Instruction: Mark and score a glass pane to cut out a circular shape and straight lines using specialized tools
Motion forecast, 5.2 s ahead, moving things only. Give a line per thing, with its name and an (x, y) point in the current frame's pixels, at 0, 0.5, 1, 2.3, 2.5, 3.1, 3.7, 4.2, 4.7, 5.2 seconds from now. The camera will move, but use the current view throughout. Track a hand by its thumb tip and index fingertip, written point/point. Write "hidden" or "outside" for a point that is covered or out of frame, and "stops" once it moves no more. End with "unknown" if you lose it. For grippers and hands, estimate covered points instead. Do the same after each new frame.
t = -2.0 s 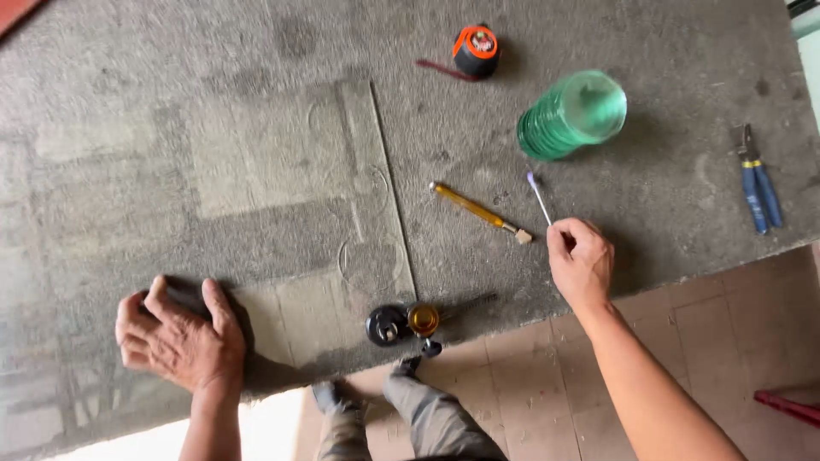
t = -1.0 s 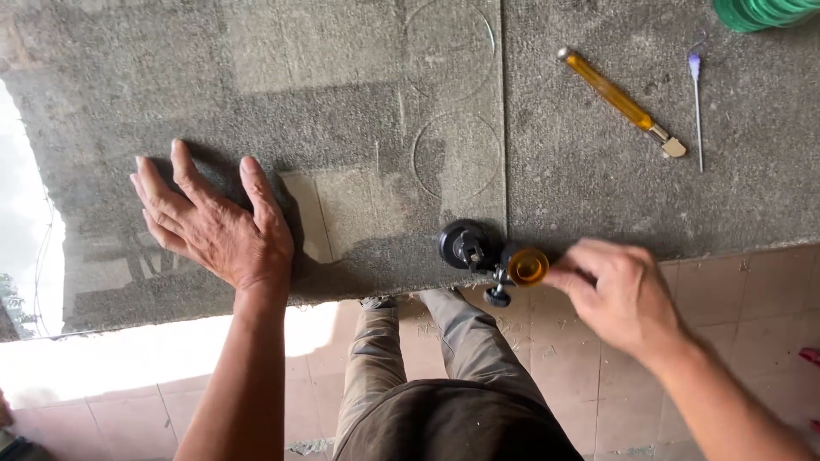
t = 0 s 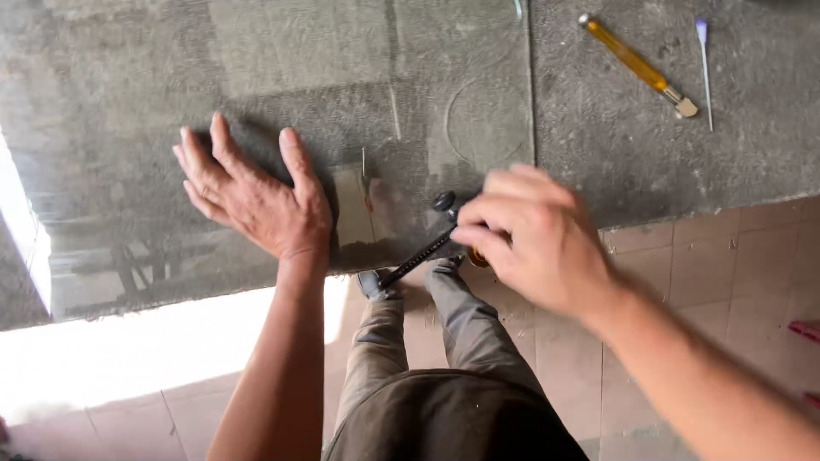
black suction-cup circle cutter with amber knob: (451, 233) (475, 248) (507, 182) (534, 209) (533, 208) (520, 230) (528, 205) outside outside outside
yellow-handled glass cutter: (637, 65) (637, 65) (637, 65) (637, 65) (637, 65) (637, 65) (637, 65) (637, 65) (620, 72) (536, 232)
left hand: (287, 134)/(217, 119) (296, 135)/(212, 122) (300, 134)/(211, 120) (312, 131)/(216, 114) (311, 133)/(216, 115) (527, 241)/(504, 180) (522, 234)/(517, 200) outside outside (261, 134)/(174, 118)
right hand: (450, 238)/(467, 238) (423, 249)/(430, 204) (497, 141)/(534, 80) (572, 223)/(629, 200) (572, 229)/(626, 206) (491, 220)/(498, 201) (624, 166)/(641, 153) (715, 153)/(716, 143) (620, 94)/(632, 80) (547, 260)/(548, 244)

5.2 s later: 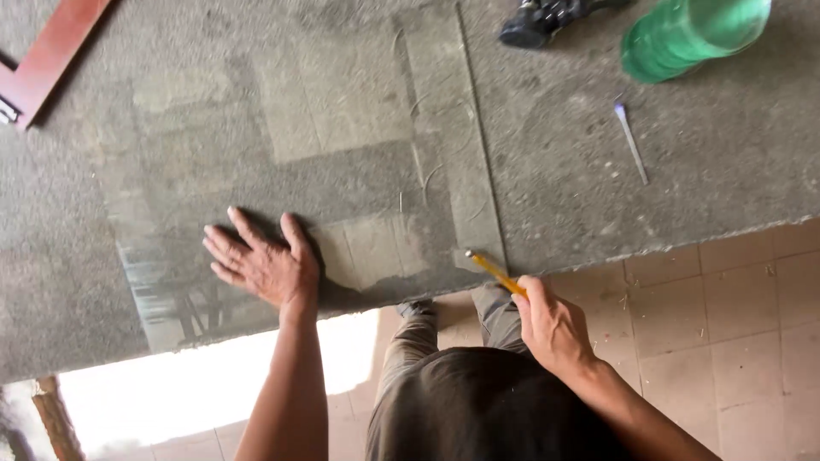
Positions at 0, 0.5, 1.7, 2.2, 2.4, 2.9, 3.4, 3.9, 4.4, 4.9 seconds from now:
yellow-handled glass cutter: (505, 279) (516, 289) (434, 22) (409, 16) (408, 21) (408, 25) (406, 43) (413, 63) (415, 87) (423, 122)
left hand: (291, 220)/(234, 215) (287, 221)/(231, 216) (267, 176)/(208, 183) stops
right hand: (518, 302)/(519, 288) (512, 299)/(520, 286) (405, 18)/(412, 33) (382, 10)/(395, 24) (383, 11)/(396, 25) (387, 16)/(401, 31) (386, 34)/(400, 48) (392, 52)/(407, 68) (396, 75)/(409, 92) (405, 108)/(418, 123)

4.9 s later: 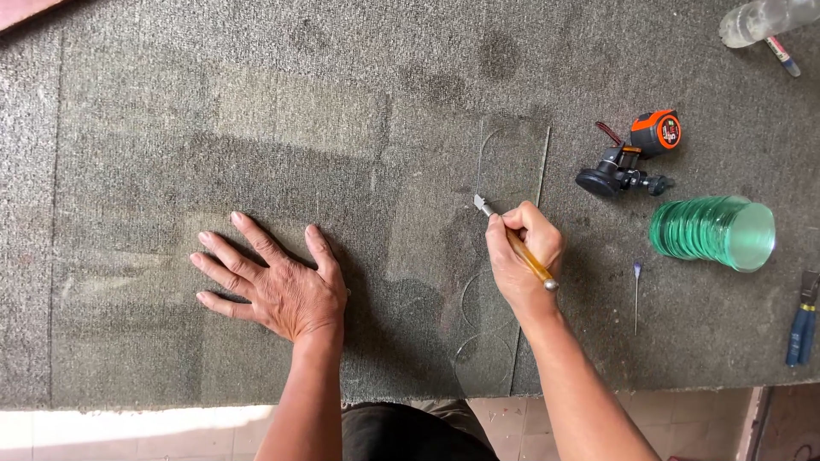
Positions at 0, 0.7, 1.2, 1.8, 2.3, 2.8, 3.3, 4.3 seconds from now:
yellow-handled glass cutter: (516, 243) (512, 276) (508, 293) (504, 331) (501, 347) (498, 384) (498, 383) (494, 447)
right hand: (496, 217)/(506, 239) (491, 249)/(500, 272) (490, 264)/(500, 285) (484, 301)/(491, 322) (481, 320)/(488, 343) (482, 355)/(486, 375) (479, 350)/(485, 370) (475, 409)/(479, 427)

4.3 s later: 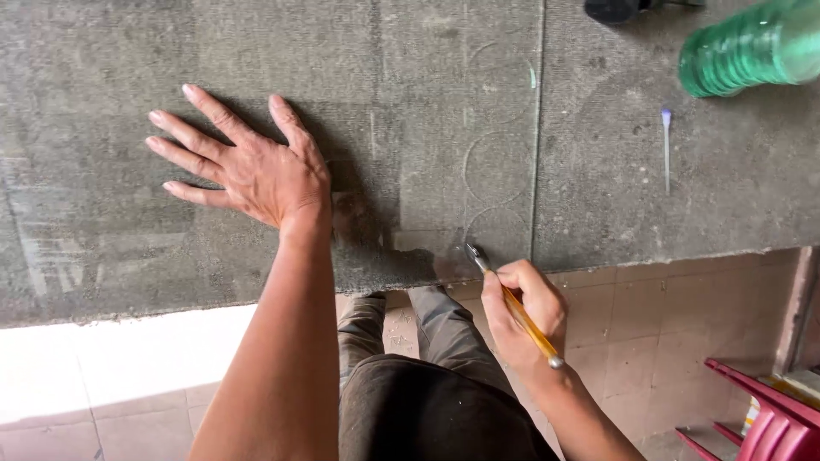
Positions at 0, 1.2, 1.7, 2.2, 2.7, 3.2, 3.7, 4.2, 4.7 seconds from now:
yellow-handled glass cutter: (515, 307) (514, 340) (512, 360) (496, 317) (520, 332) (553, 303) (561, 306) (545, 290) (520, 247)
large clear glass pane: (275, 134) (291, 129) (283, 105) (292, 120) (297, 126) (315, 140) stops
left hand: (270, 96)/(185, 91) (378, 280)/(374, 277) (359, 259)/(358, 269) (352, 255)/(365, 258) (350, 263)/(367, 265) (424, 269)/(454, 304) (494, 272)/(500, 321) (480, 290)/(485, 351) (477, 286)/(487, 342)
right hand: (490, 273)/(497, 291) (513, 355)/(512, 339) (514, 376)/(510, 368) (501, 321)/(490, 323) (495, 343)/(492, 343) (516, 281)/(511, 314) (522, 282)/(525, 322) (551, 305)/(540, 314) (533, 250)/(509, 256)

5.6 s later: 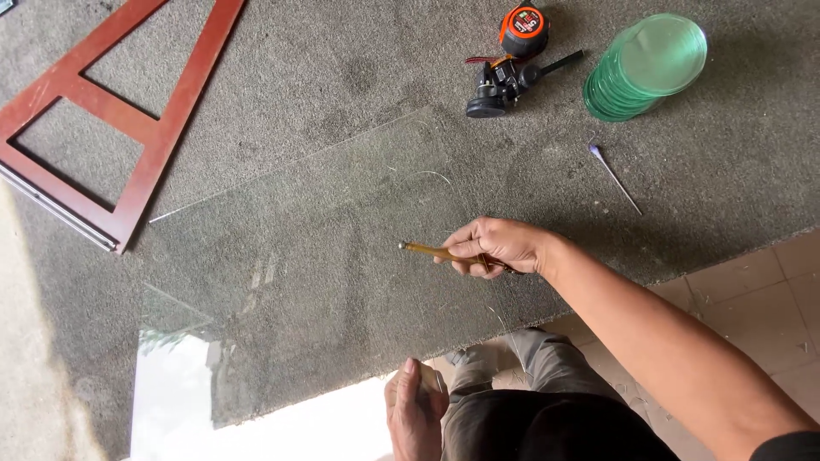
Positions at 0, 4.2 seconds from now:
yellow-handled glass cutter: (451, 255) (459, 167)
large clear glass pane: (314, 275) (214, 260)
right hand: (453, 255)/(438, 262) (441, 151)/(430, 174)

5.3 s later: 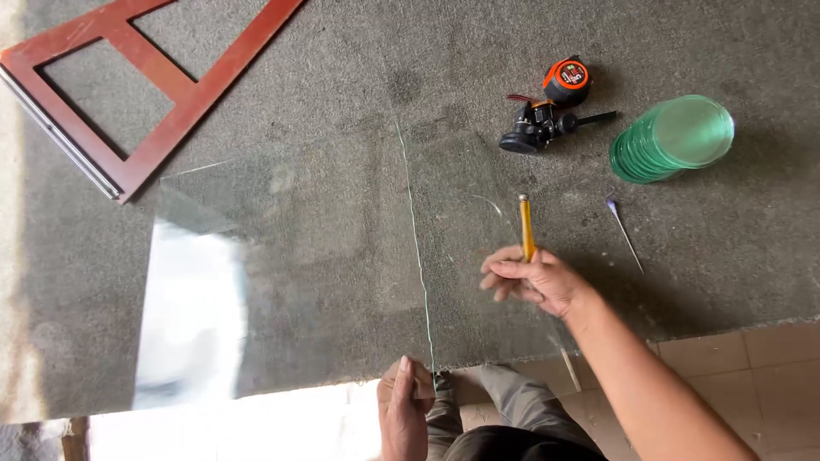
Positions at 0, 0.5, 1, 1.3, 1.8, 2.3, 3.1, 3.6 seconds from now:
yellow-handled glass cutter: (528, 243) (559, 251) (541, 254) (528, 257) (491, 279) (487, 289) (512, 276) (558, 289)
large clear glass pane: (288, 266) (296, 297) (268, 264) stops
narrow glass strip scored with circles: (493, 250) (516, 258) (497, 262) (485, 265) (469, 267) (433, 305) (483, 278) (480, 261)
left hand: (409, 360)/(419, 390) (345, 403)/(364, 399) unknown
right hand: (495, 273)/(487, 272) (527, 279)/(518, 280) (451, 231)/(444, 236) (494, 260)/(484, 261) (478, 266)/(471, 276) (459, 276)/(450, 284) (504, 308)/(513, 312) (539, 311)/(537, 315)

